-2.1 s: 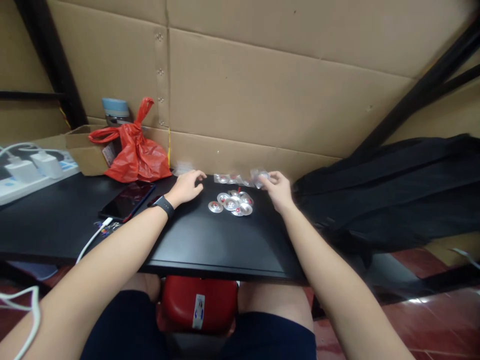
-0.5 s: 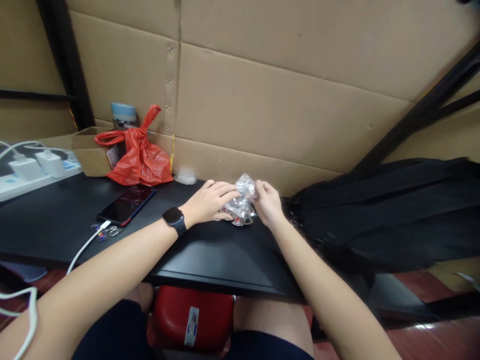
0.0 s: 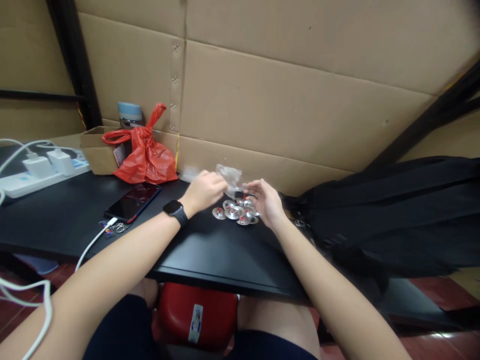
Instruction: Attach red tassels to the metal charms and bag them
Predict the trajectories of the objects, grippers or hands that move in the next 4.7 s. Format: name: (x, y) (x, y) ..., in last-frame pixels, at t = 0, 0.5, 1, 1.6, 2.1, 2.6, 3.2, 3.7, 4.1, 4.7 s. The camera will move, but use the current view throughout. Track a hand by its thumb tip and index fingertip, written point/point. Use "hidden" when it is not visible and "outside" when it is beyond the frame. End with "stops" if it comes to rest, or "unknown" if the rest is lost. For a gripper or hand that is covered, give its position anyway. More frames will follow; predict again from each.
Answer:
small clear plastic bag: (229, 177) (194, 171) (196, 173) (196, 173) (196, 173) (196, 173) hidden hidden hidden hidden
small clear plastic bag: (251, 189) (251, 189) (255, 191) (255, 190) (247, 192) (249, 188) (255, 181) (227, 175) (193, 164) (196, 172)
left hand: (221, 188)/(223, 190) (193, 181)/(194, 175) (194, 183)/(194, 178) (195, 187)/(199, 174) (197, 187)/(200, 176) (196, 187)/(199, 175) (219, 190)/(227, 180) (216, 187)/(219, 188) (193, 173)/(195, 175) (197, 185)/(199, 180)
right hand: (259, 180)/(252, 187) (256, 195)/(252, 188) (260, 191)/(261, 190) (261, 185)/(265, 191) (252, 184)/(251, 188) (255, 181)/(253, 185) (266, 174)/(264, 179) (247, 180)/(244, 177) (255, 185)/(251, 192) (248, 188)/(244, 191)

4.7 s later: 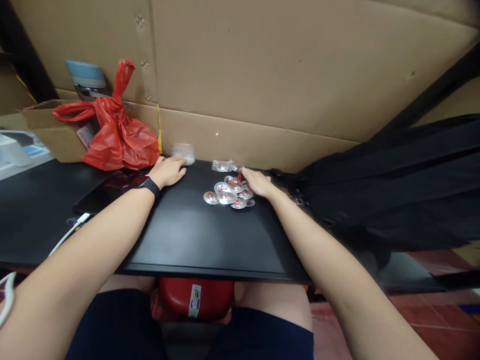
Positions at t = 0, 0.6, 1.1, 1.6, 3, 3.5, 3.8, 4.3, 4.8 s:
small clear plastic bag: (233, 167) (258, 173) (247, 164) (241, 168) (248, 162) (245, 164) (245, 160) (234, 160) (190, 151)
left hand: (185, 168)/(187, 162) (185, 172)/(188, 164) (185, 172)/(189, 165) (184, 172)/(189, 165) (184, 172)/(189, 165) (185, 172)/(190, 165) (185, 171)/(191, 165) (217, 179)/(231, 173) (190, 162)/(193, 164)
right hand: (241, 168)/(238, 171) (260, 177)/(256, 173) (252, 165)/(257, 161) (242, 174)/(243, 163) (268, 151)/(256, 157) (267, 150)/(251, 159) (267, 150)/(253, 152) (257, 154)/(243, 154) (243, 160)/(241, 156)

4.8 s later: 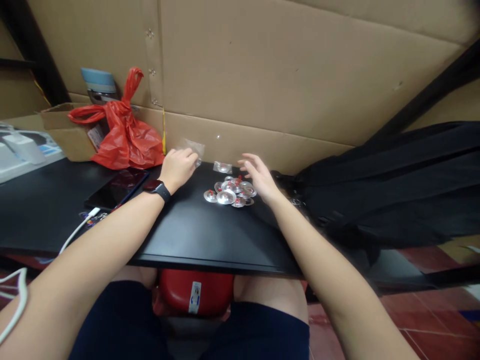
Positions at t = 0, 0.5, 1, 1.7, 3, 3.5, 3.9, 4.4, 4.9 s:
small clear plastic bag: (223, 168) (223, 168) (223, 168) (226, 169) hidden (260, 177) (259, 172) (253, 176) (247, 177)
left hand: (193, 162)/(196, 164) (188, 170)/(191, 166) (187, 170)/(191, 163) (190, 169)/(192, 159) (191, 169)/(191, 164) (190, 171)/(190, 165) stops
right hand: (243, 161)/(241, 157) (237, 169)/(233, 174) (236, 171)/(231, 177) (233, 170)/(229, 176) (257, 181)/(251, 179) (260, 181)/(257, 178) (258, 172)/(263, 169) (252, 169)/(254, 165) (248, 166)/(247, 164)

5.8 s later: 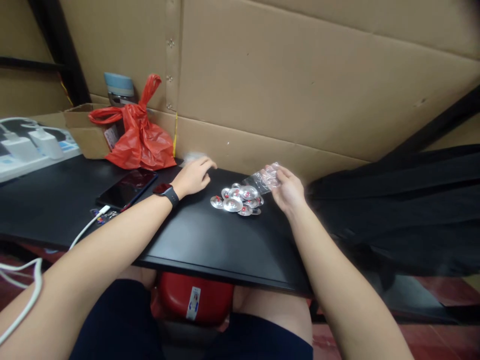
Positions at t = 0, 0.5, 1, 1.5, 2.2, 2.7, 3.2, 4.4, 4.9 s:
small clear plastic bag: (265, 179) (259, 174) (247, 174) (247, 171) (199, 158) stops
round silver metal charm: hidden hidden hidden hidden hidden (245, 193) (239, 186) (238, 181) (258, 196)
small red tassel: hidden hidden hidden hidden hidden hidden hidden (236, 181) (208, 184)
left hand: (206, 175)/(216, 170) (226, 191)/(246, 181) (230, 194)/(248, 191) (233, 188)/(246, 189) (198, 167)/(199, 171) (197, 173)/(197, 171) (232, 187)/(234, 184) (233, 183)/(230, 184) (206, 187)/(208, 186)
right hand: (275, 170)/(274, 167) (268, 166)/(267, 162) (252, 170)/(248, 168) (251, 170)/(247, 166) (248, 176)/(246, 169) (245, 197)/(242, 192) (241, 182)/(243, 185) (236, 188)/(241, 173) (260, 195)/(264, 191)

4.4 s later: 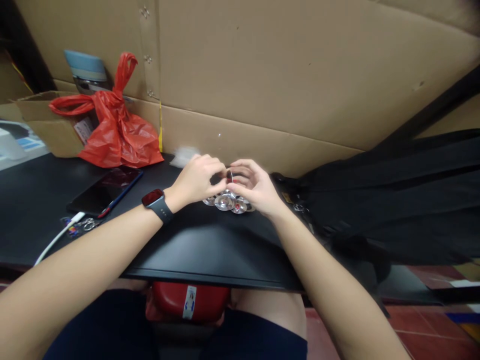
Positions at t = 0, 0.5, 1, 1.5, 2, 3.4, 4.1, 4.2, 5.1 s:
round silver metal charm: (230, 177) (251, 191) (253, 191) hidden hidden hidden hidden hidden hidden
round silver metal charm: (209, 200) (209, 200) (210, 199) (225, 187) (224, 182) (257, 192) hidden hidden hidden
small red tassel: (227, 177) (199, 181) hidden hidden hidden hidden hidden hidden hidden
left hand: (224, 179)/(222, 180) (196, 184)/(199, 182) (212, 196)/(213, 196) (224, 182)/(224, 184) (220, 173)/(227, 171) (203, 181)/(205, 181) (212, 190)/(213, 192) (211, 189)/(213, 190) (227, 187)/(229, 176)
right hand: (227, 186)/(233, 168) (254, 189)/(257, 185) (258, 189)/(257, 186) (220, 195)/(225, 187) (226, 190)/(224, 171) (260, 195)/(258, 189) (248, 186)/(246, 182) (248, 186)/(246, 182) (223, 197)/(223, 177)

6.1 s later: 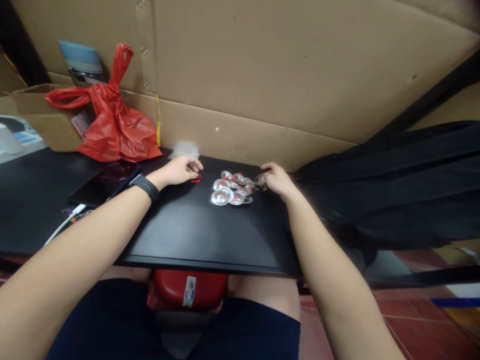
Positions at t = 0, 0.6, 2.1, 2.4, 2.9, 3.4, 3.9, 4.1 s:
round silver metal charm: hidden hidden (222, 176) (252, 171) (255, 182) (258, 185) (261, 187) hidden
small red tassel: hidden hidden (226, 175) (209, 171) (199, 175) hidden hidden hidden
left hand: (199, 177)/(201, 172) (196, 180)/(201, 178) (222, 175)/(221, 179) (206, 171)/(203, 174) (197, 173)/(197, 174) (222, 201)/(224, 202) (226, 195)/(227, 198) (226, 181)/(227, 184)
right hand: (264, 176)/(259, 169) (248, 175)/(245, 175) (219, 184)/(218, 167) (244, 176)/(248, 162) (253, 187)/(253, 178) (256, 189)/(253, 184) (253, 176)/(251, 174) (229, 190)/(229, 177)

